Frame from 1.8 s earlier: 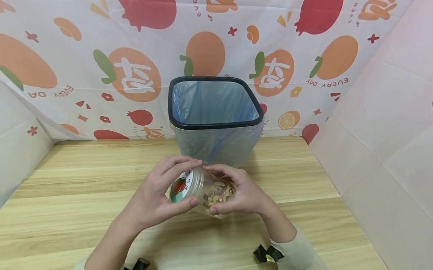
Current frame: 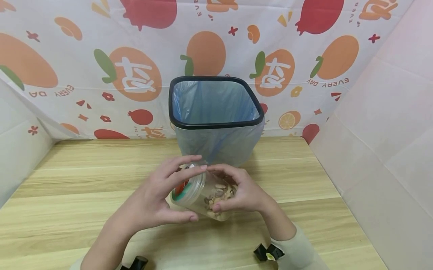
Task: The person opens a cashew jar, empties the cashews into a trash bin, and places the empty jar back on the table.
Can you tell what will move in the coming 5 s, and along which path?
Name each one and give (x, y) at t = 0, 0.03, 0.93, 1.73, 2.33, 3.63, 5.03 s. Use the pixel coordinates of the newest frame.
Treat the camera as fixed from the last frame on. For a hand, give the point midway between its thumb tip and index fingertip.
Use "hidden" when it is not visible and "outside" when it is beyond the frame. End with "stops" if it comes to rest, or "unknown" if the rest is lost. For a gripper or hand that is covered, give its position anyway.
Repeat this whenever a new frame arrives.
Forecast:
clear plastic jar: (210, 193) (210, 194) (211, 188) (216, 182) (218, 179) stops
round jar lid with fruit label: (183, 186) (183, 187) (172, 183) (160, 187) (153, 190) (146, 192) (145, 196)
cashews: (220, 199) (220, 200) (221, 194) (229, 188) (231, 185) stops
left hand: (191, 193) (191, 194) (182, 180) (166, 182) (159, 192) (148, 197) (146, 202)
right hand: (197, 189) (197, 189) (197, 189) (208, 181) (211, 177) stops

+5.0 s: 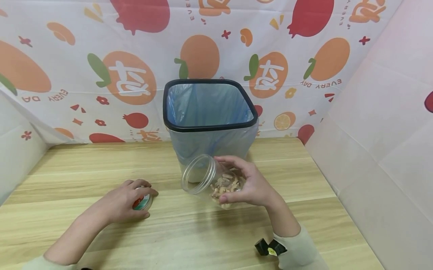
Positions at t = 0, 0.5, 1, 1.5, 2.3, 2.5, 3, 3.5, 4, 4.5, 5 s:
clear plastic jar: (214, 181) (214, 182) (214, 181) (215, 180) (216, 181) (217, 179) (236, 166) (252, 147) (262, 127) (264, 109) (265, 100)
cashews: (227, 187) (227, 188) (227, 187) (228, 186) (229, 187) (229, 186) (247, 176) (265, 158) (276, 138) (279, 119) (280, 108)
left hand: (141, 206) (142, 206) (150, 174) (166, 138) (178, 134) stops
right hand: (205, 180) (204, 181) (206, 180) (206, 180) (208, 179) (209, 177) (229, 164) (245, 144) (256, 124) (257, 105) (254, 97)

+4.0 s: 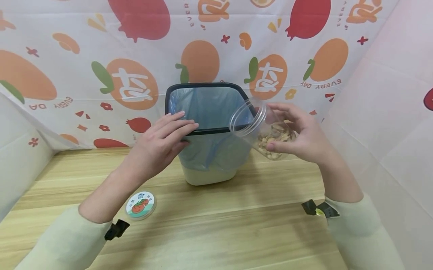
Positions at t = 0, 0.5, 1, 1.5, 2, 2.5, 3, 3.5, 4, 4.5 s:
clear plastic jar: (262, 128) (264, 110) (265, 102) (263, 97) (260, 99) (259, 100) (255, 100) stops
cashews: (276, 139) (279, 120) (279, 109) (275, 102) (266, 106) (265, 104) (262, 104) (254, 108) (248, 111) (251, 113)
right hand: (256, 126) (256, 107) (254, 99) (251, 98) (247, 98) (246, 100) stops

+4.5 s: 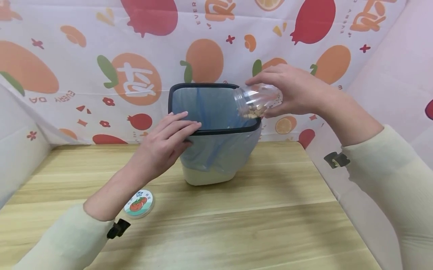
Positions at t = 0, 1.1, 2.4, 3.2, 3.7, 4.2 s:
clear plastic jar: (258, 99) (254, 97) (249, 100) (249, 100) (254, 101) (260, 98)

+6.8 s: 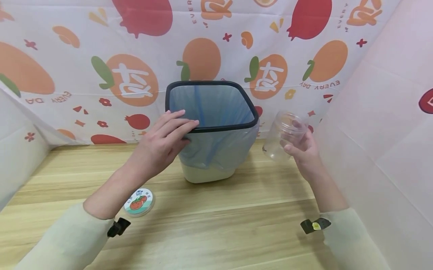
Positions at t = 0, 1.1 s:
clear plastic jar: (283, 137) (270, 166)
right hand: (278, 134) (262, 163)

